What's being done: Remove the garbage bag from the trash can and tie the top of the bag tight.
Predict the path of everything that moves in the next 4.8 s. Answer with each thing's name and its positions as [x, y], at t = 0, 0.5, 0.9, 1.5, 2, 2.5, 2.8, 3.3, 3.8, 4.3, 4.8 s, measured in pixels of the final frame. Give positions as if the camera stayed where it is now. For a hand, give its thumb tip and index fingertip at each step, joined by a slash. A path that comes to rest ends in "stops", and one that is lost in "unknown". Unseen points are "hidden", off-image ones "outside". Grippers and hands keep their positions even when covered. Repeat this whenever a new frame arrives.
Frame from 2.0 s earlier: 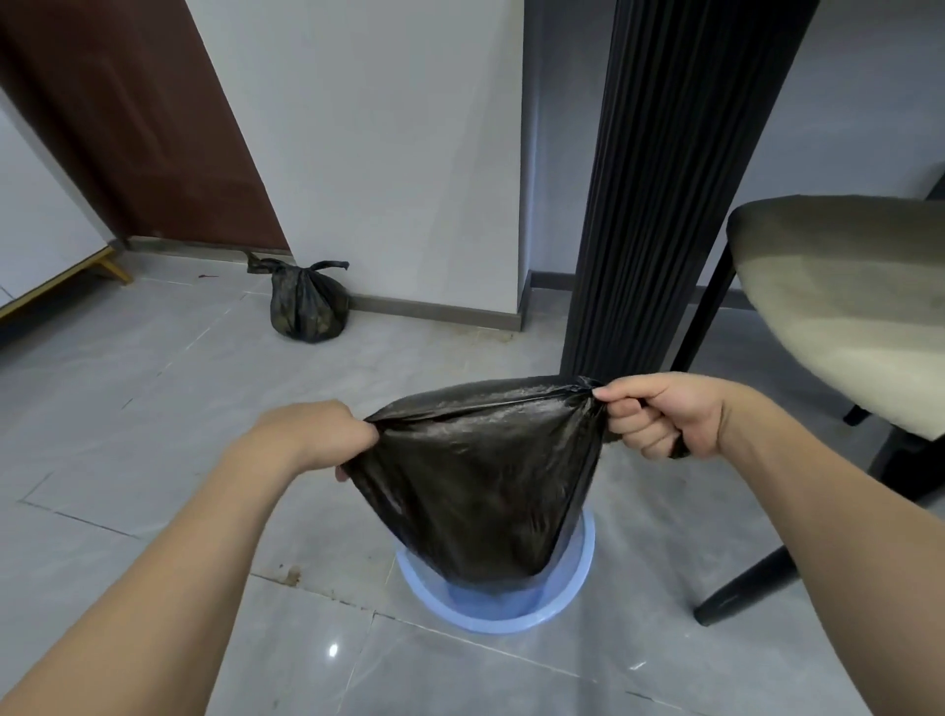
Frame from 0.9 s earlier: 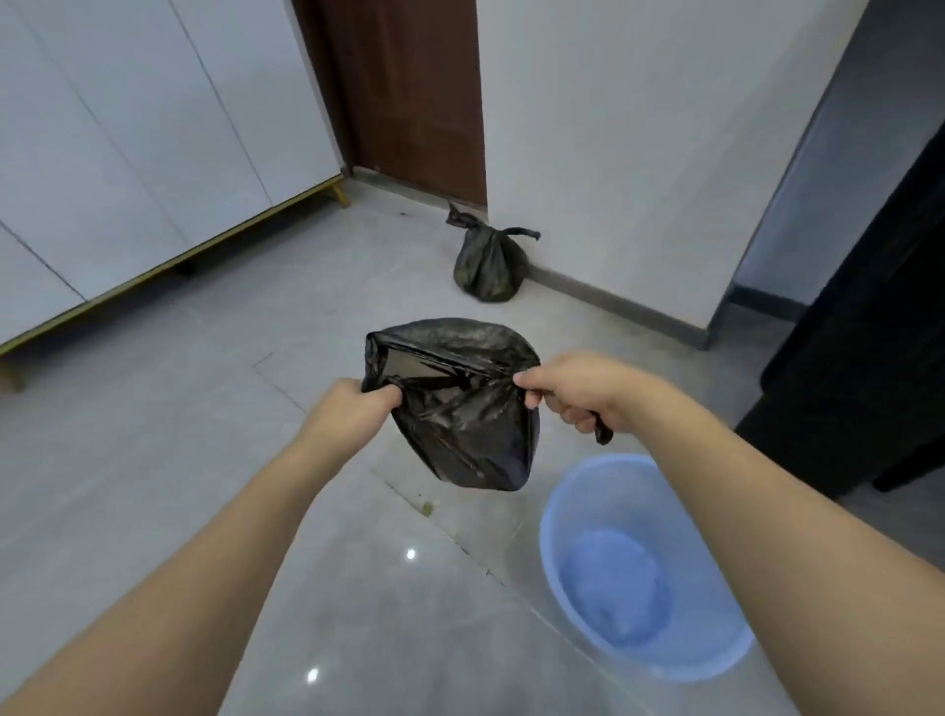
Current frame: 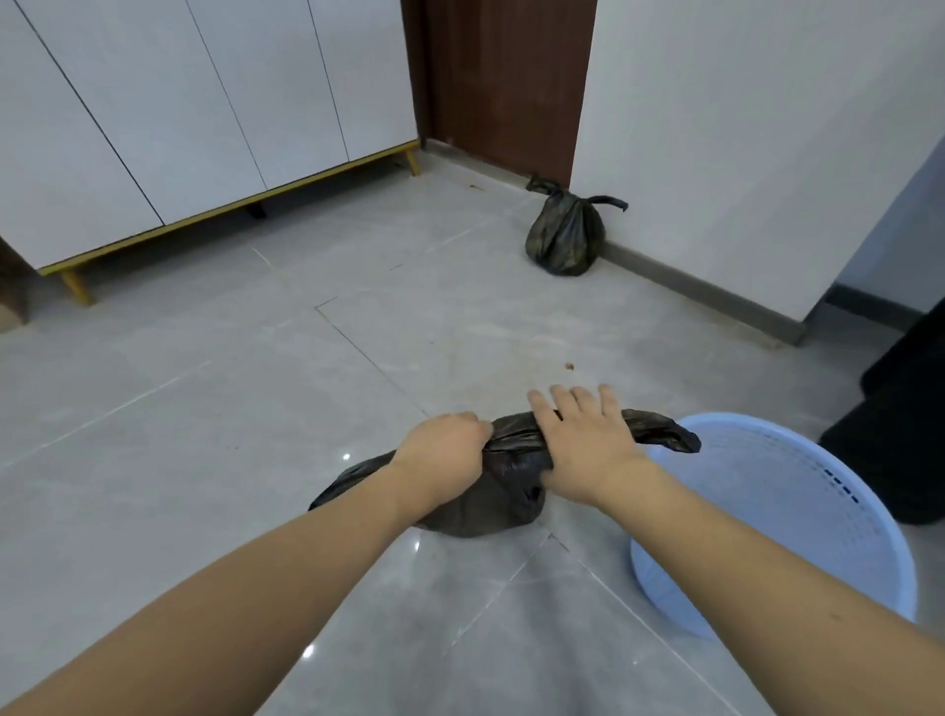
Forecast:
black garbage bag: [495, 484] [496, 501] [491, 508] [477, 549] [466, 506] [487, 482] [488, 471] [486, 493] [506, 505] [511, 506] [503, 513]
left hand: [472, 439]/[481, 438] [492, 519]/[455, 482] [424, 507]/[419, 475] [436, 574]/[412, 531] [397, 471]/[397, 475] [430, 482]/[457, 492] [446, 458]/[425, 457] [461, 461]/[445, 478] [468, 485]/[461, 487] [453, 485]/[471, 481] [470, 428]/[462, 430]
right hand: [542, 465]/[539, 391] [500, 503]/[535, 463] [561, 504]/[566, 502] unknown

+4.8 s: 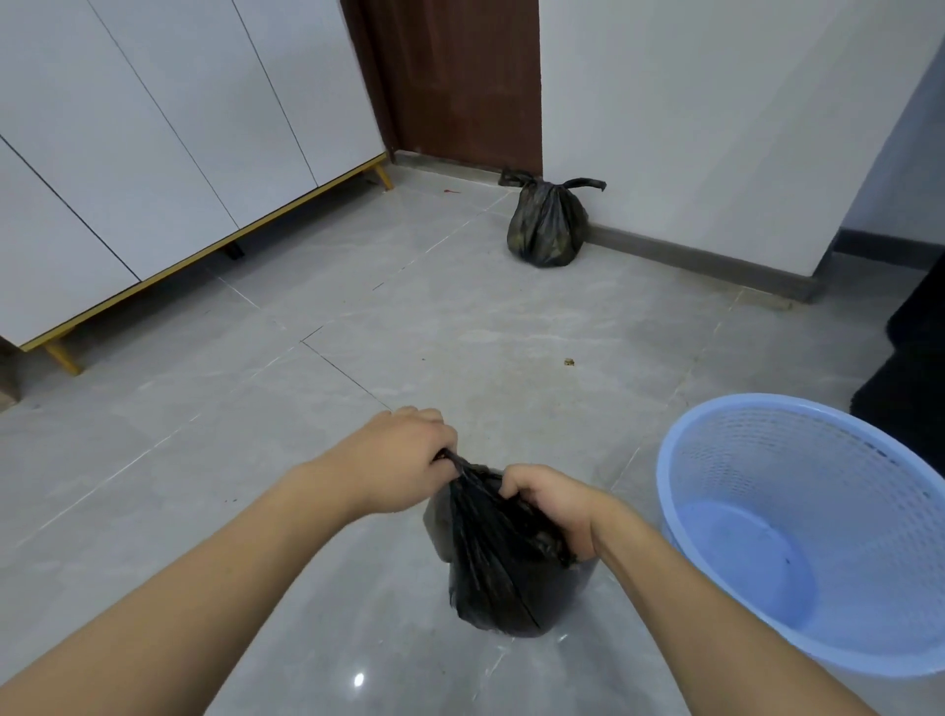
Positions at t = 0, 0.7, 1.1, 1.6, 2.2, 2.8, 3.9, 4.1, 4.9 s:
black garbage bag: [505, 549] [514, 569] [492, 506] [501, 532] [501, 504] [515, 530] [521, 538] [510, 554] [496, 539]
left hand: [455, 458]/[449, 460] [451, 460]/[460, 466] [449, 444]/[454, 452] [456, 428]/[469, 444] [448, 446]/[434, 454] [479, 476]/[475, 476] [463, 474]/[456, 483] [457, 466]/[452, 475] [470, 493]/[456, 494]
right hand: [493, 505]/[478, 531] [495, 524]/[503, 521] [539, 473]/[518, 451] [548, 479]/[495, 443] [542, 458]/[474, 446] [507, 460]/[517, 456] [498, 458]/[518, 484] [480, 462]/[492, 500] [532, 478]/[529, 478]

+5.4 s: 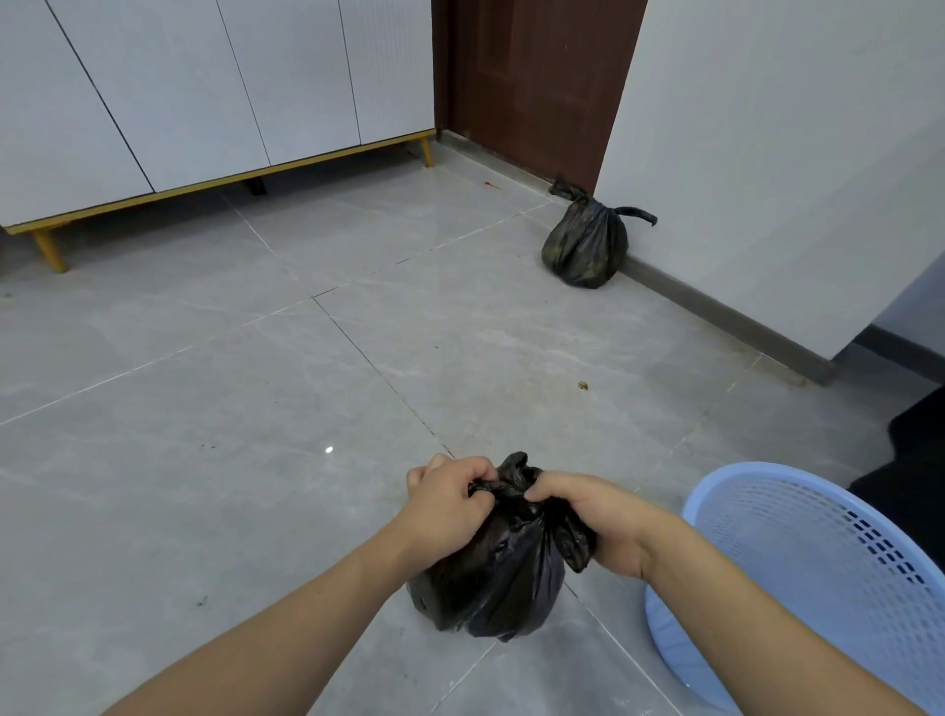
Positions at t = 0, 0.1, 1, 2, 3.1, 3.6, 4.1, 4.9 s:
black garbage bag: [499, 558] [498, 554] [504, 555] [509, 558] [510, 542] [509, 552] [509, 571] [519, 537]
left hand: [484, 488]/[501, 495] [482, 492]/[499, 498] [488, 493]/[490, 490] [488, 484]/[496, 476] [472, 437]/[474, 444] [499, 476]/[440, 488] [411, 503]/[414, 509] [486, 499]/[441, 517]
right hand: [525, 500]/[511, 516] [521, 501]/[531, 510] [545, 495]/[522, 474] [551, 526]/[526, 521] [599, 481]/[567, 470] [573, 460]/[595, 502] [520, 476]/[562, 513] [569, 448]/[573, 467]

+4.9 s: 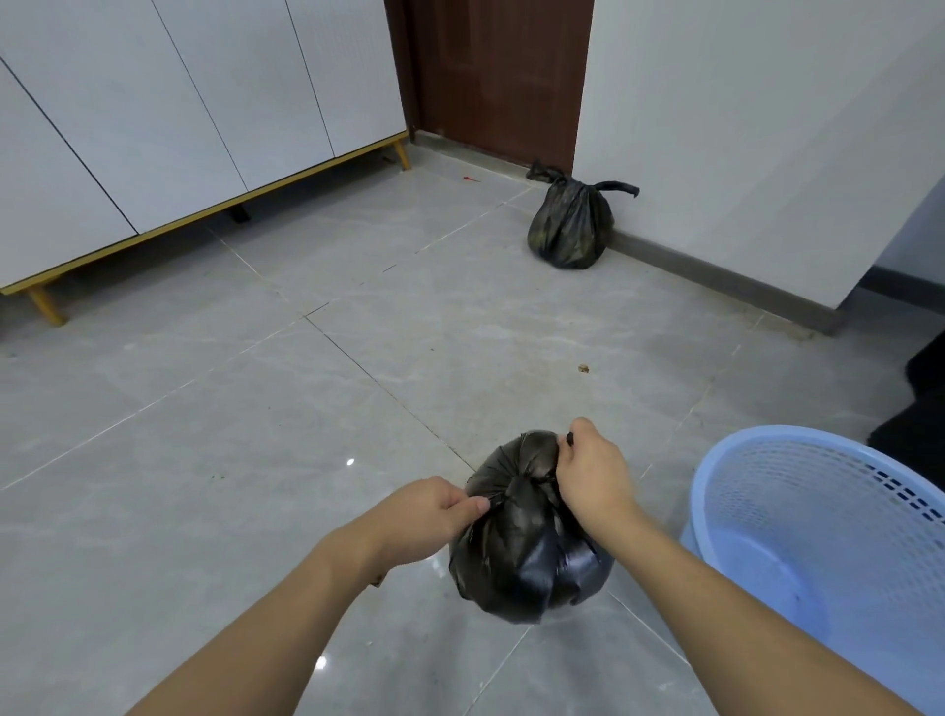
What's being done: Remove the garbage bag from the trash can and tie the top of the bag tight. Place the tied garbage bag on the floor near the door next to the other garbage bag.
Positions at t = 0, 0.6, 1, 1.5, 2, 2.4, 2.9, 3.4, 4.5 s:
black garbage bag: [526, 531] [504, 450] outside hidden hidden hidden outside [673, 4] [640, 246]
left hand: [488, 497]/[444, 521] [427, 376]/[439, 398] outside unknown
right hand: [568, 435]/[573, 454] [564, 366]/[587, 387] outside unknown

